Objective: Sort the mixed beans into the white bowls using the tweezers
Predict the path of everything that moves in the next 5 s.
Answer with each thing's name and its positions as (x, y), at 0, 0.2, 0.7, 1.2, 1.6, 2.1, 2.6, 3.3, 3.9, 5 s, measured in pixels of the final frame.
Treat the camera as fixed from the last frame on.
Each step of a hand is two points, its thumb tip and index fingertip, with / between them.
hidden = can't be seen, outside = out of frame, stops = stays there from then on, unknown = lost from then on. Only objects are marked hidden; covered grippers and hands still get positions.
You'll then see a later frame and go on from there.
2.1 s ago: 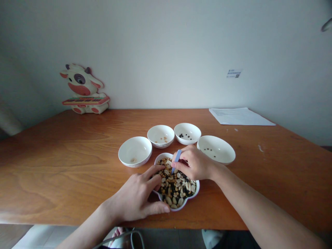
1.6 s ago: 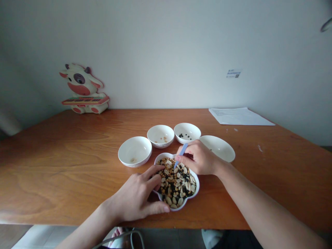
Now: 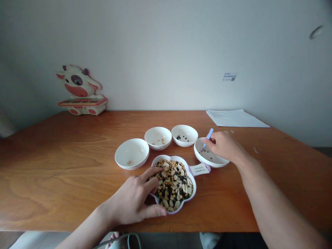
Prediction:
light purple tweezers: (208, 138) (209, 133) (179, 159) (178, 158) (178, 158) (186, 149) (192, 148) (214, 130) (212, 133) (177, 161)
right hand: (204, 138)/(213, 148) (201, 135)/(207, 146) (173, 162)/(175, 169) (173, 161)/(174, 168) (173, 161)/(175, 168) (180, 151)/(183, 162) (186, 148)/(188, 159) (209, 130)/(214, 140) (207, 132)/(214, 143) (172, 164)/(174, 170)

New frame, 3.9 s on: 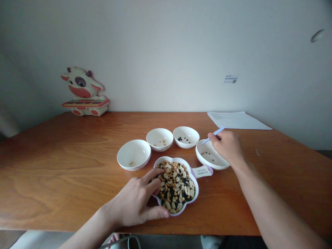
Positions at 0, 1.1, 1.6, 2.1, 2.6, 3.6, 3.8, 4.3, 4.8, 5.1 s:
light purple tweezers: (214, 135) (179, 163) (179, 163) (179, 162) (179, 163) (178, 162) (178, 162) (179, 162) (192, 150) (217, 135)
right hand: (209, 134)/(216, 145) (174, 165)/(176, 172) (173, 165)/(175, 172) (173, 165)/(175, 172) (173, 165)/(176, 173) (173, 165)/(173, 171) (173, 165)/(174, 172) (173, 164)/(175, 172) (188, 151)/(189, 158) (211, 136)/(215, 145)

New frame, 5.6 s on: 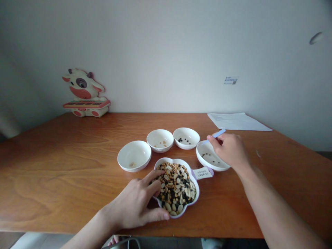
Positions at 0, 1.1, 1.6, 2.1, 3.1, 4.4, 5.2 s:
light purple tweezers: (214, 136) (177, 173) (179, 178) (180, 159) (174, 169) (153, 146) (180, 150)
left hand: (171, 218)/(157, 201) (172, 218)/(160, 199) (172, 219)/(164, 194) (171, 219)/(163, 197) (172, 219)/(166, 194) stops
right hand: (207, 137)/(214, 148) (171, 178)/(173, 183) (175, 182)/(180, 188) (176, 161)/(177, 169) (171, 170)/(169, 172) (147, 147)/(153, 158) (175, 152)/(181, 163)

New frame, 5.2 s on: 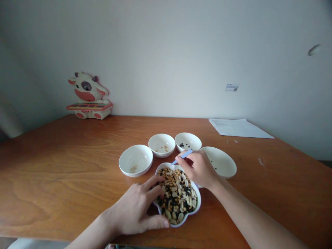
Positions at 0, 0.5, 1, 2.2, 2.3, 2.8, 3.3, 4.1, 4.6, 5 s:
light purple tweezers: (182, 156) (180, 159) (185, 159) (182, 160) (182, 160) (185, 155) (180, 143) (181, 144) (176, 165) (174, 168)
right hand: (177, 158)/(183, 169) (176, 159)/(181, 170) (180, 162)/(187, 172) (178, 162)/(186, 172) (178, 162)/(186, 172) (180, 155)/(190, 167) (175, 143)/(181, 155) (177, 144)/(180, 154) (171, 168)/(172, 173) (170, 170)/(170, 174)

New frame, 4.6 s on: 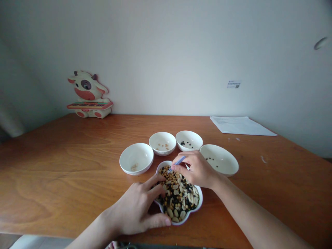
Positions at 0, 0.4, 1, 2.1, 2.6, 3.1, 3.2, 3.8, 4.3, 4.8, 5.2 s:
light purple tweezers: (177, 163) (175, 166) (177, 169) (176, 167) (184, 153) (183, 141) (182, 141) (184, 148) (178, 164) (176, 166) (175, 168)
right hand: (172, 166)/(173, 171) (171, 168)/(171, 172) (172, 172)/(172, 173) (171, 169)/(172, 173) (179, 153)/(177, 158) (179, 141)/(178, 145) (178, 141)/(178, 147) (179, 149)/(177, 149) (176, 164)/(174, 168) (173, 168)/(172, 171) (172, 170)/(169, 172)

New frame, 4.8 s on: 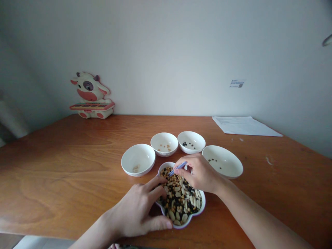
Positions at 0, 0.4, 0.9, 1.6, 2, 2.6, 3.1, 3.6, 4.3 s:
light purple tweezers: (178, 168) (177, 170) (178, 167) (184, 150) (183, 145) (183, 148) (177, 164) stops
right hand: (174, 170)/(173, 173) (173, 171)/(171, 174) (176, 167)/(175, 172) (183, 151)/(180, 152) (181, 144)/(179, 147) (181, 147)/(180, 150) (175, 166)/(175, 168) (174, 167)/(174, 170) (173, 166)/(173, 170)

